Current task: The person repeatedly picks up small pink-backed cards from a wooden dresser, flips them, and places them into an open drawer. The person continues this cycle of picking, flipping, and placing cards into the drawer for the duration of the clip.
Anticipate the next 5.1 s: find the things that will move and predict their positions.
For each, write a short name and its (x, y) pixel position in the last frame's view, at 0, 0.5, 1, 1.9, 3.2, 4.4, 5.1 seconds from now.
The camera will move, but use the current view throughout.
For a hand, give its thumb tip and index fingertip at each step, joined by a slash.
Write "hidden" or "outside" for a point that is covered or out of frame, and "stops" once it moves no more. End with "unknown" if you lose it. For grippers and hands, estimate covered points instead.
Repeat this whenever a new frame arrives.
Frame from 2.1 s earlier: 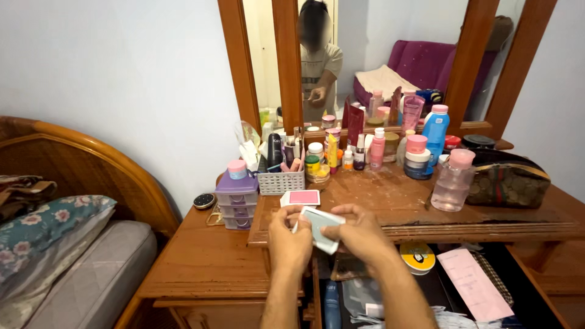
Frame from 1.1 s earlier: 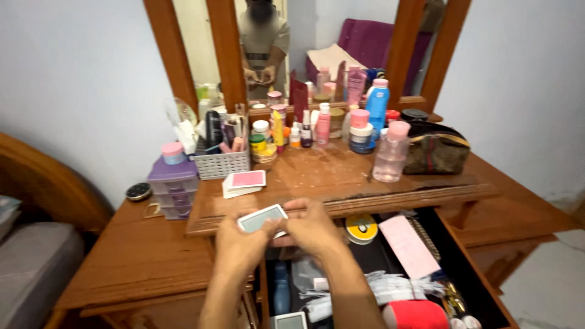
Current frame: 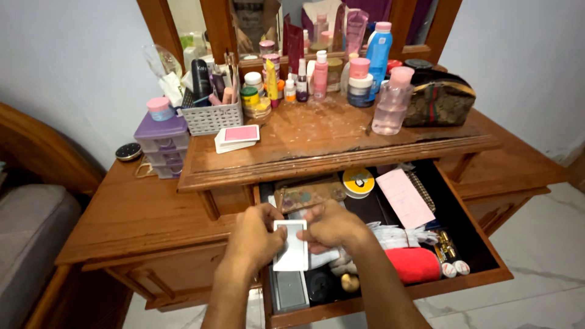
grey-backed playing card: (291, 245) (291, 286) (291, 284) (301, 276) hidden hidden hidden
pink-backed playing card: (240, 133) (240, 133) (240, 133) (240, 133) (240, 133) (249, 150) (245, 173)
left hand: (284, 229)/(279, 224) (282, 267)/(285, 250) (256, 199)/(256, 201) (291, 259)/(287, 254) (234, 131)/(247, 147) (237, 149)/(236, 151) (232, 159)/(223, 148)
right hand: (299, 235)/(305, 223) (296, 275)/(302, 266) (296, 279)/(312, 259) (312, 267)/(306, 264) (278, 151)/(285, 148) (283, 134)/(284, 150) (249, 173)/(247, 162)

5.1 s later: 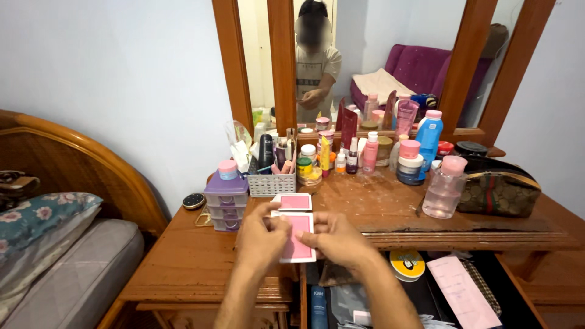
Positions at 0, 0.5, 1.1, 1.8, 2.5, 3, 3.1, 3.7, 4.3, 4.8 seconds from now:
pink-backed playing card: (296, 237) (304, 232) (305, 256) (316, 270) (309, 254) (308, 218) (307, 210) (318, 201) (326, 254) (328, 324)
left hand: (285, 221)/(278, 209) (287, 216)/(272, 211) (300, 244)/(296, 237) (305, 254)/(294, 243) (300, 249)/(290, 238) (304, 209)/(285, 211) (309, 221)/(307, 218) (309, 196)/(306, 190) (319, 251)/(311, 229) (314, 257)/(314, 258)
right hand: (298, 236)/(297, 224) (308, 230)/(308, 227) (316, 253)/(318, 243) (318, 266)/(316, 255) (315, 262)/(311, 251) (315, 213)/(318, 205) (317, 210)/(324, 200) (325, 191)/(327, 192) (336, 240)/(336, 230) (338, 307)/(336, 299)

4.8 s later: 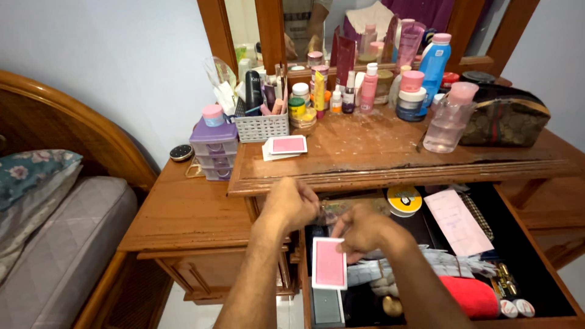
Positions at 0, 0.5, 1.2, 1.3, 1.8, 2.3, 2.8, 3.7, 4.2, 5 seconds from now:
pink-backed playing card: (329, 263) (326, 300) (326, 294) (326, 294) (326, 294) (326, 294) (326, 294) (326, 294) (326, 294) hidden
pink-backed playing card: (288, 144) (288, 144) (288, 144) (288, 144) (288, 144) (290, 139) (293, 142) (268, 106) (225, 140) (76, 183)
left hand: (312, 202)/(312, 203) (285, 148)/(288, 167) (298, 171)/(296, 176) (288, 150)/(278, 159) (283, 140)/(283, 149) (285, 153)/(285, 157) (286, 156)/(275, 142) (256, 101)/(258, 93) (217, 124)/(215, 119) (109, 171)/(82, 166)
right hand: (338, 247)/(336, 240) (331, 287)/(337, 279) (319, 222)/(330, 217) (320, 193)/(330, 190) (320, 150)/(324, 155) (326, 150)/(329, 153) (316, 132)/(312, 143) (275, 99)/(277, 81) (249, 133)/(250, 126) (131, 164)/(135, 152)

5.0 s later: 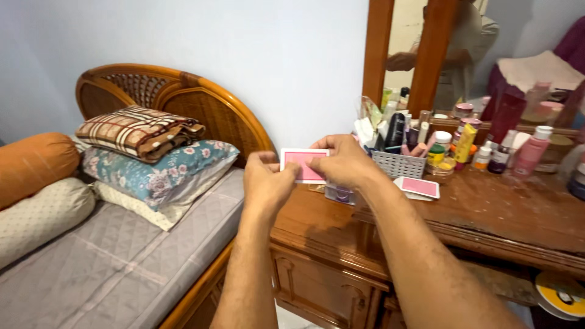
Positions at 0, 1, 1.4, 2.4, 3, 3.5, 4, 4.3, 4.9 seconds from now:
pink-backed playing card: (304, 165) (272, 191) (340, 210) outside outside hidden hidden hidden hidden
left hand: (294, 163)/(277, 156) (268, 184)/(265, 179) (330, 212)/(325, 187) (430, 303)/(430, 289) (440, 314)/(429, 314) (440, 319)/(439, 318) (405, 165)/(396, 169) (408, 170)/(399, 187) (403, 186)/(392, 195)
right hand: (307, 162)/(309, 155) (284, 181)/(286, 175) (348, 198)/(347, 193) (447, 315)/(456, 314) outside outside (444, 190)/(455, 192) (450, 182)/(456, 189) (445, 180)/(449, 189)

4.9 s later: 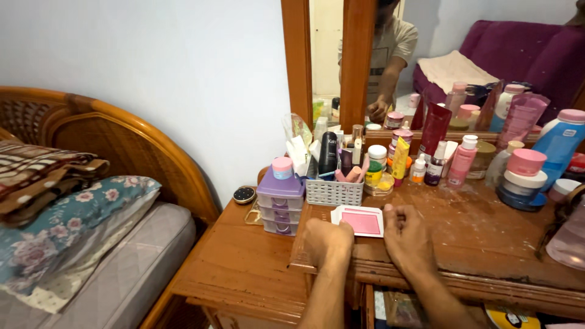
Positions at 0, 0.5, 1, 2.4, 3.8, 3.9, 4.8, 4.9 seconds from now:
pink-backed playing card: (361, 224) (360, 225) (325, 239) (138, 256) outside outside outside outside
left hand: (345, 221)/(334, 232) (338, 220)/(331, 224) (301, 216)/(302, 214) (88, 214)/(94, 217) outside outside outside outside
right hand: (388, 207)/(394, 215) (406, 207)/(401, 213) (343, 210)/(338, 203) (116, 246)/(118, 233) outside outside outside outside

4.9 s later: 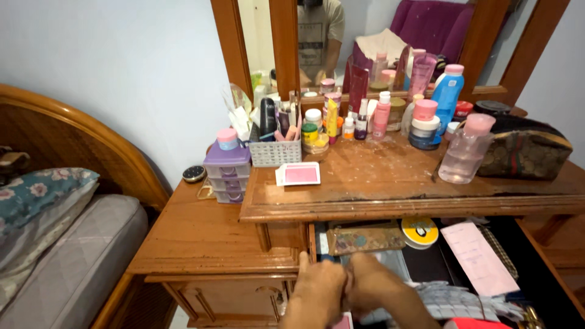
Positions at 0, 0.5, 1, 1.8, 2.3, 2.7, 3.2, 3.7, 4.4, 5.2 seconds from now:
pink-backed playing card: (301, 175) (301, 175) (299, 183) (219, 204) (107, 209) (104, 205) (118, 209) (212, 190) (327, 241) outside
left hand: (335, 303)/(339, 297) (277, 176)/(283, 196) (289, 184)/(287, 194) (199, 178)/(193, 188) (92, 177)/(87, 184) (73, 195)/(85, 185) (91, 191)/(107, 187) (200, 176)/(174, 173) (318, 230)/(312, 218) (339, 321)/(334, 305)
right hand: (343, 296)/(353, 294) (322, 181)/(329, 179) (325, 183)/(330, 181) (208, 192)/(209, 183) (117, 204)/(119, 192) (96, 200)/(119, 175) (118, 187)/(128, 184) (226, 209)/(227, 203) (328, 222)/(329, 217) (355, 323)/(361, 314)

